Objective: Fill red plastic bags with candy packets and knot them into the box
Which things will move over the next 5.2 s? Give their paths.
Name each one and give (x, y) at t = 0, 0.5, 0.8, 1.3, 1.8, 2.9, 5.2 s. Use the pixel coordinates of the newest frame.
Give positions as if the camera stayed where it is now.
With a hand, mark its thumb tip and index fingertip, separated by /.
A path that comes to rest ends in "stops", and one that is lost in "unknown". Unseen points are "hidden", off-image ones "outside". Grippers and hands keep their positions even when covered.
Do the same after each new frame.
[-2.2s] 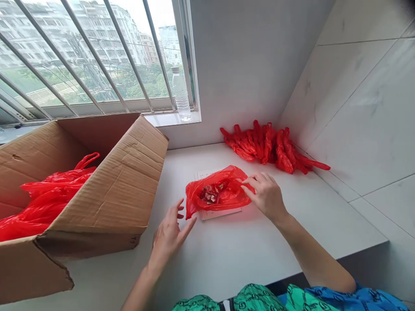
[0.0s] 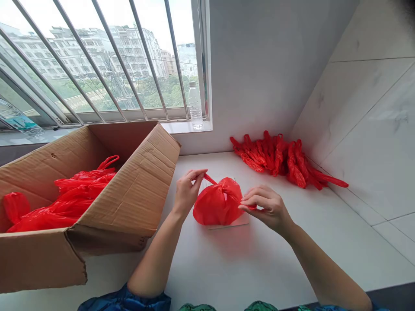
red plastic bag: (218, 204) (224, 208) (224, 214) (224, 214) (224, 215) (224, 215) hidden
left hand: (206, 175)/(209, 172) (211, 198)/(207, 193) (222, 204)/(222, 193) (220, 208)/(220, 197) (220, 208)/(220, 197) (223, 217)/(223, 205) unknown
right hand: (242, 205)/(245, 210) (240, 216)/(241, 187) (220, 211)/(222, 186) (220, 215)/(220, 192) unknown

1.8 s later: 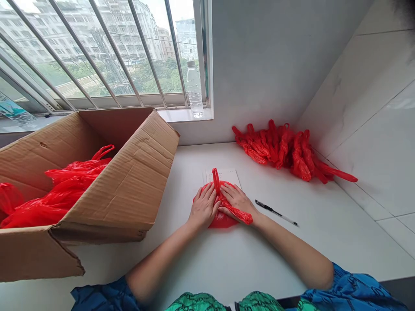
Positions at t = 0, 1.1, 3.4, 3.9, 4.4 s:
red plastic bag: hidden hidden (310, 154) (310, 154) (287, 155)
left hand: (219, 201)/(219, 189) (221, 211)/(222, 199) unknown

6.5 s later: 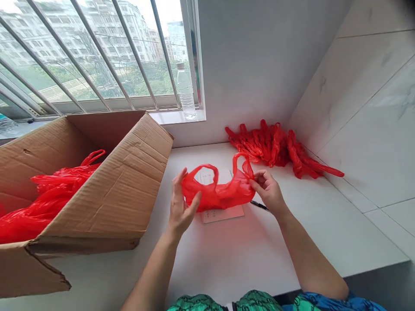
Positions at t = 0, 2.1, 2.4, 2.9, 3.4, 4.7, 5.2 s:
red plastic bag: (219, 192) (229, 188) (229, 185) stops
pale pink candy packet: hidden (218, 190) (213, 197) (220, 201) (223, 194) (219, 204) (221, 204)
left hand: (198, 192)/(190, 174) (207, 193)/(211, 189) (212, 200)/(212, 187) (193, 190)/(205, 186) (203, 198)/(215, 205) (210, 202)/(204, 213) (203, 198)/(200, 214)
right hand: (251, 180)/(253, 179) (229, 195)/(221, 190) (221, 204)/(219, 182) (233, 193)/(234, 201) (235, 188)/(235, 196) (218, 201)/(218, 207) (221, 205)/(221, 208)

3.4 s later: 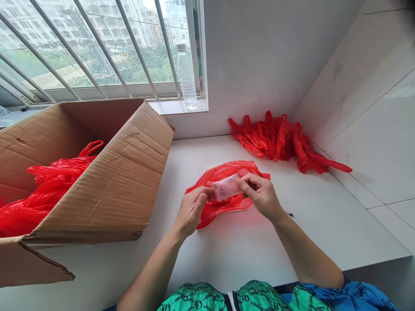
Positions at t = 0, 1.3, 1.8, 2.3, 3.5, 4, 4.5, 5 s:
red plastic bag: (230, 178) (230, 178) (230, 178) (230, 178) (230, 178) (223, 193) (216, 187) (218, 199)
pale pink candy packet: (226, 187) (222, 197) (224, 198) (234, 175) (220, 183) hidden hidden hidden
left hand: (206, 192)/(218, 198) (213, 195)/(206, 207) (205, 192)/(202, 207) (214, 198)/(217, 198) (208, 200)/(211, 192) (199, 224)/(193, 228) (167, 134)/(170, 137) (215, 161)/(228, 164)
right hand: (239, 182)/(239, 190) (221, 195)/(220, 201) (224, 199)/(223, 201) (240, 179)/(235, 179) (233, 197)/(226, 189) (255, 188)/(255, 182) (253, 141)/(248, 132) (211, 171)/(209, 166)

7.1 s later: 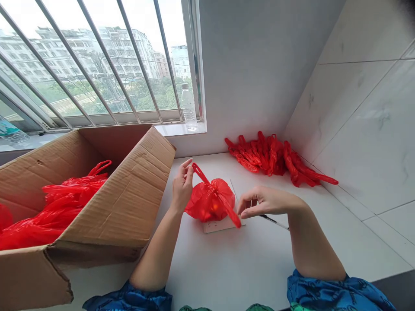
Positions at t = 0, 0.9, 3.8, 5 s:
red plastic bag: (211, 200) (216, 214) hidden hidden
red plastic bag: (300, 170) (300, 170) (295, 159) (224, 202)
left hand: (192, 168)/(191, 161) (212, 205)/(211, 194) unknown
right hand: (241, 212)/(246, 215) (213, 209)/(212, 192) (299, 156)/(295, 155) (233, 204)/(233, 206)

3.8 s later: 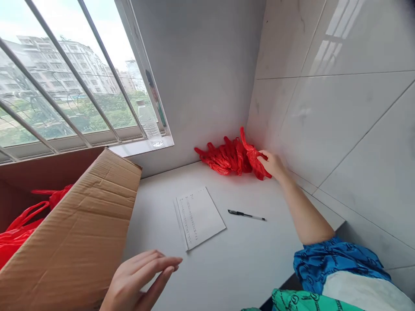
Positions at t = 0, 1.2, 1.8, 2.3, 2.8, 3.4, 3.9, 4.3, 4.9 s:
red plastic bag: (255, 160) (199, 215) (199, 216) (196, 212) (198, 240) (212, 217) (211, 219) stops
right hand: (258, 156)/(256, 156) (210, 215)/(210, 218) (219, 209)/(218, 210) (224, 193)/(227, 194) (211, 228)/(214, 231) (220, 236)/(215, 214) (216, 225)/(216, 210) (216, 224)/(219, 217) (216, 224)/(219, 216)

